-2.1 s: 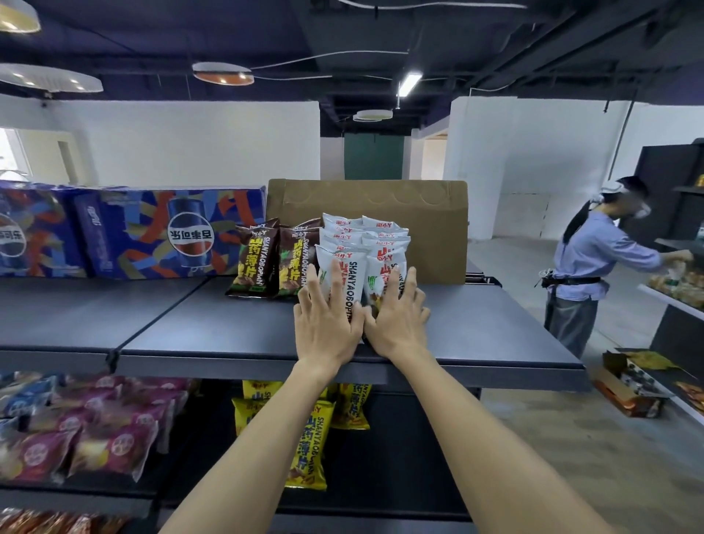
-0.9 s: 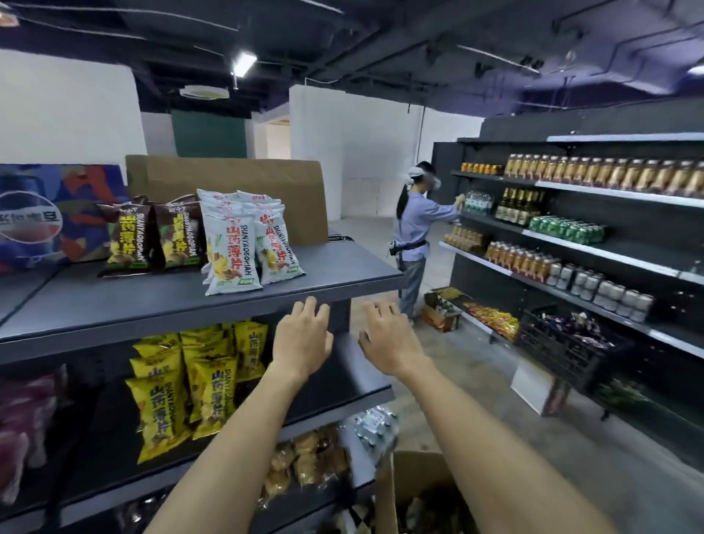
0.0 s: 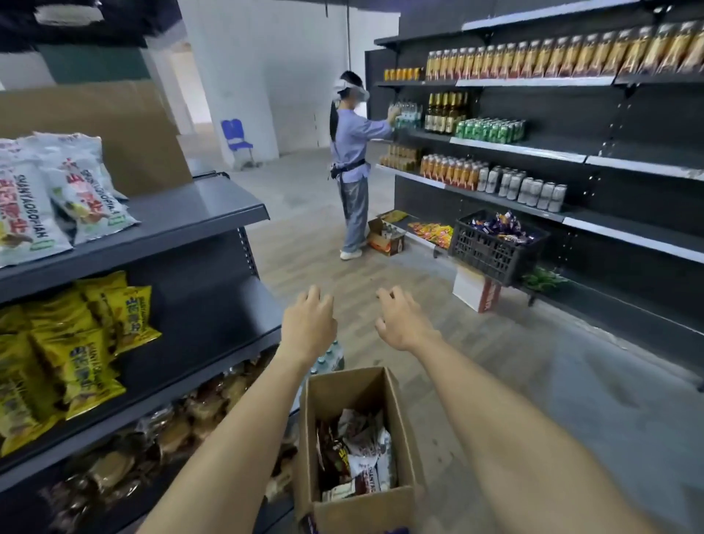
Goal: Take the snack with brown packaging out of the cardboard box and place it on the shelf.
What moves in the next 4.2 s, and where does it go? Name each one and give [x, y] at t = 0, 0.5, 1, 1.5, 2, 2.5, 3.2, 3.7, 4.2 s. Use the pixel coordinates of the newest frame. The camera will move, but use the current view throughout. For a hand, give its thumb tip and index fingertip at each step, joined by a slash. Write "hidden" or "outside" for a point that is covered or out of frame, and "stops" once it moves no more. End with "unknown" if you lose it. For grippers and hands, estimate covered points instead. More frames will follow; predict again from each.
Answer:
white yam chip bag: [366, 471] [366, 471] [366, 471] [361, 458] [364, 469] [363, 483] [345, 442] [340, 451] [340, 452]
white yam chip bag: [385, 459] [385, 459] [385, 459] [385, 459] [388, 448] [381, 449] [378, 440] [376, 434] [359, 440]
left hand: [323, 320]/[322, 315] [334, 394]/[325, 385] [337, 436]/[332, 436] [356, 453]/[349, 453] [371, 462]/[365, 464] [368, 469]/[352, 477] [339, 431]/[322, 422] [352, 434]/[341, 437] [339, 443]/[335, 429]
right hand: [379, 316]/[381, 294] [372, 382]/[374, 366] [372, 437]/[381, 429] [364, 462]/[371, 452] [374, 459]/[377, 436] [376, 440]/[374, 437] [357, 418]/[356, 408] [360, 437]/[357, 420] [355, 426]/[350, 409]

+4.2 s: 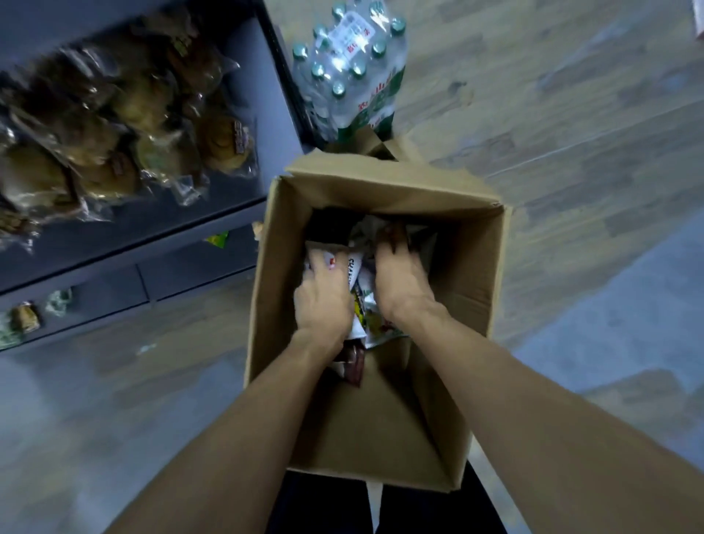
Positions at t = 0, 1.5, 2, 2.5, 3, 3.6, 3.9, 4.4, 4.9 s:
white yam chip bag: [343, 286] [353, 274] [337, 275] hidden hidden hidden hidden hidden hidden
white yam chip bag: [383, 270] [450, 252] [564, 205] hidden hidden hidden hidden hidden hidden
left hand: [343, 290]/[342, 259] [367, 302]/[357, 237] [381, 348]/[336, 171] unknown
right hand: [381, 268]/[383, 228] [450, 305]/[468, 226] [572, 383]/outside unknown

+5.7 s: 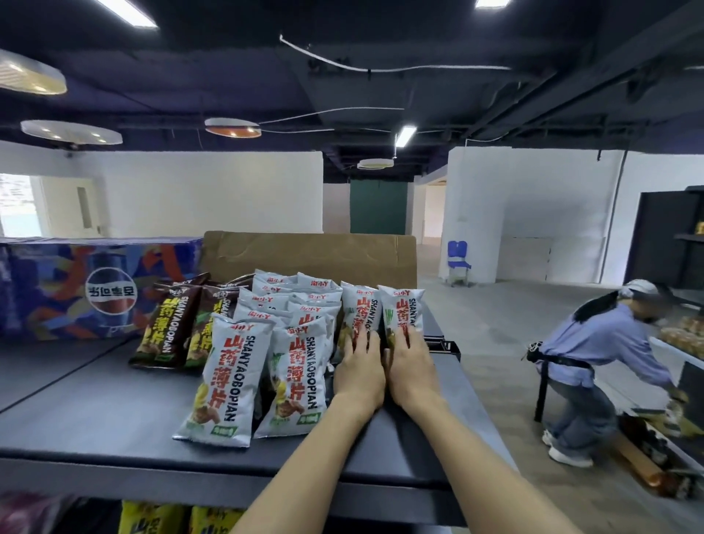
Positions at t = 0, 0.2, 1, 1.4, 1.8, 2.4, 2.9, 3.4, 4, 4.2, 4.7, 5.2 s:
left hand: [378, 355]/[375, 333] [370, 366]/[374, 342] [406, 391]/[403, 379] outside outside unknown
right hand: [391, 347]/[395, 326] [394, 354]/[395, 332] [477, 402]/[480, 389] outside outside unknown

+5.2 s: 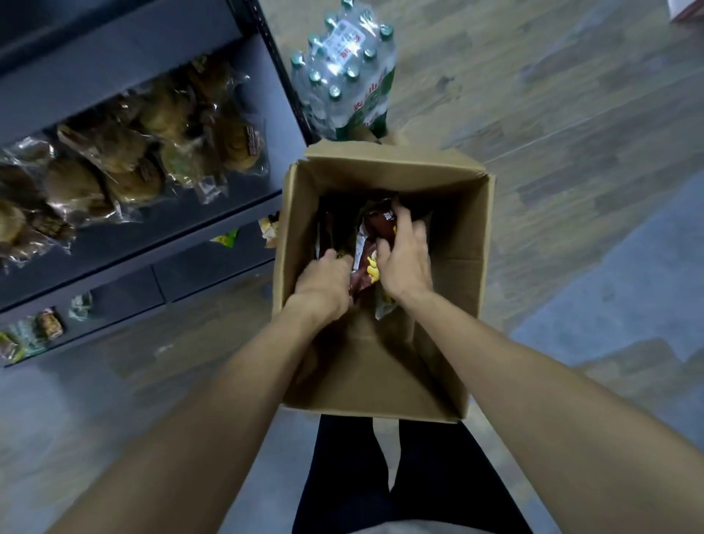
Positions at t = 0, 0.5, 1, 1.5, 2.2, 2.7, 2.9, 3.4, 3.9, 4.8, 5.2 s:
brown yam chip bag: [327, 259] [340, 234] [339, 240] [330, 243] [340, 242] [342, 244] [338, 235] [342, 213] [331, 262] hidden hidden
brown yam chip bag: [375, 244] [401, 230] [393, 234] [382, 248] [394, 242] [393, 241] [393, 232] [435, 212] [487, 247] hidden hidden
left hand: [342, 292]/[346, 266] [355, 255]/[359, 237] [349, 266]/[348, 249] [348, 257]/[339, 243] [353, 266]/[350, 245] [359, 251]/[356, 229] [349, 248]/[352, 217] [352, 246]/[352, 194] [334, 307]/[340, 244] unknown
right hand: [385, 240]/[392, 202] [392, 247]/[405, 216] [373, 253]/[400, 223] [373, 265]/[382, 242] [388, 267]/[399, 233] [388, 260]/[395, 232] [399, 264]/[393, 222] [428, 263]/[448, 194] [465, 324]/[513, 234] unknown

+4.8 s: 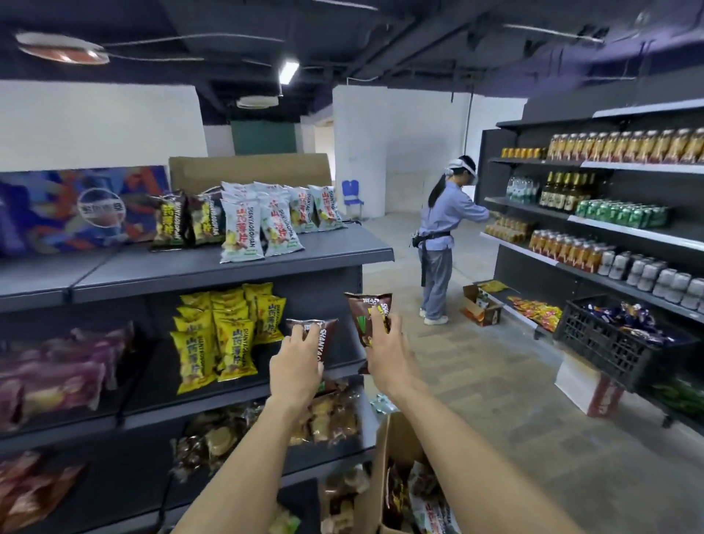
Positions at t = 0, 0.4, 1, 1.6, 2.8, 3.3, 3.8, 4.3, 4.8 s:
brown yam chip bag: [313, 344] [217, 342] [152, 363] [148, 225] [168, 219] [166, 221] [162, 226] stops
brown yam chip bag: [370, 318] [281, 322] [219, 334] [203, 219] [202, 215] [200, 216] [201, 223] stops
left hand: [321, 362]/[315, 331] [223, 361]/[218, 330] [152, 382]/[147, 346] [150, 242]/[143, 213] [177, 233]/[160, 210] [175, 231]/[158, 210] [174, 219]/[174, 202] [237, 200]/[241, 176] [360, 242]/[370, 212]
right hand: [372, 348]/[375, 307] [277, 355]/[279, 313] [215, 369]/[214, 322] [207, 245]/[200, 206] [182, 230]/[202, 204] [180, 228]/[200, 203] [185, 216]/[193, 198] [243, 204]/[250, 183] [372, 239]/[380, 212]

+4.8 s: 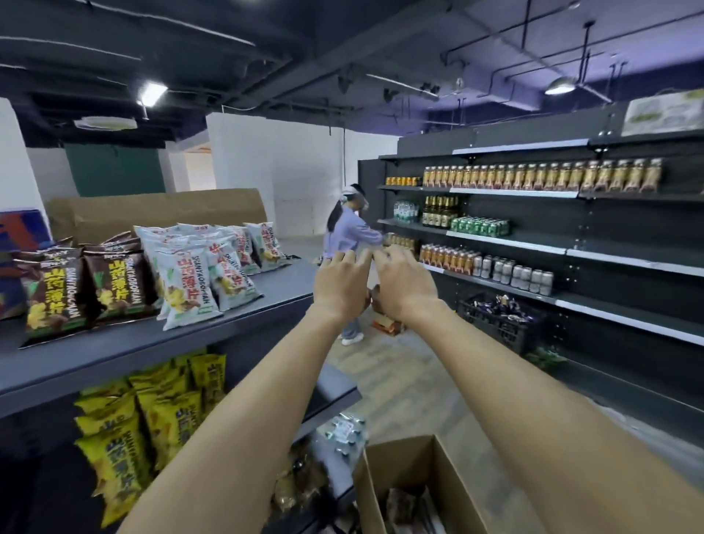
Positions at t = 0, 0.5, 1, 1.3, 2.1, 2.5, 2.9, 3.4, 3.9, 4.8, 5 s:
white yam chip bag: [400, 506] [400, 506] [400, 506] [400, 506] [400, 506] [400, 506] [400, 506] [402, 508] [403, 515] [404, 525] [410, 518]
white yam chip bag: hidden outside outside outside outside outside outside [421, 533] outside outside outside
left hand: [358, 283]/[362, 252] [494, 328]/[491, 315] [461, 319]/[459, 305] [448, 328]/[444, 316] [424, 386]/[416, 379] [408, 436]/[398, 430] [413, 488]/[403, 485] [407, 515]/[400, 507] [410, 520]/[403, 500] outside/[403, 501] [419, 518]/[406, 492]
right hand: [375, 279]/[376, 251] [518, 328]/[523, 304] [517, 316]/[519, 299] [494, 317]/[495, 302] [454, 375]/[453, 364] [432, 427]/[427, 415] [429, 503]/[425, 488] outside/[411, 519] outside/[418, 529] outside outside/[432, 533]

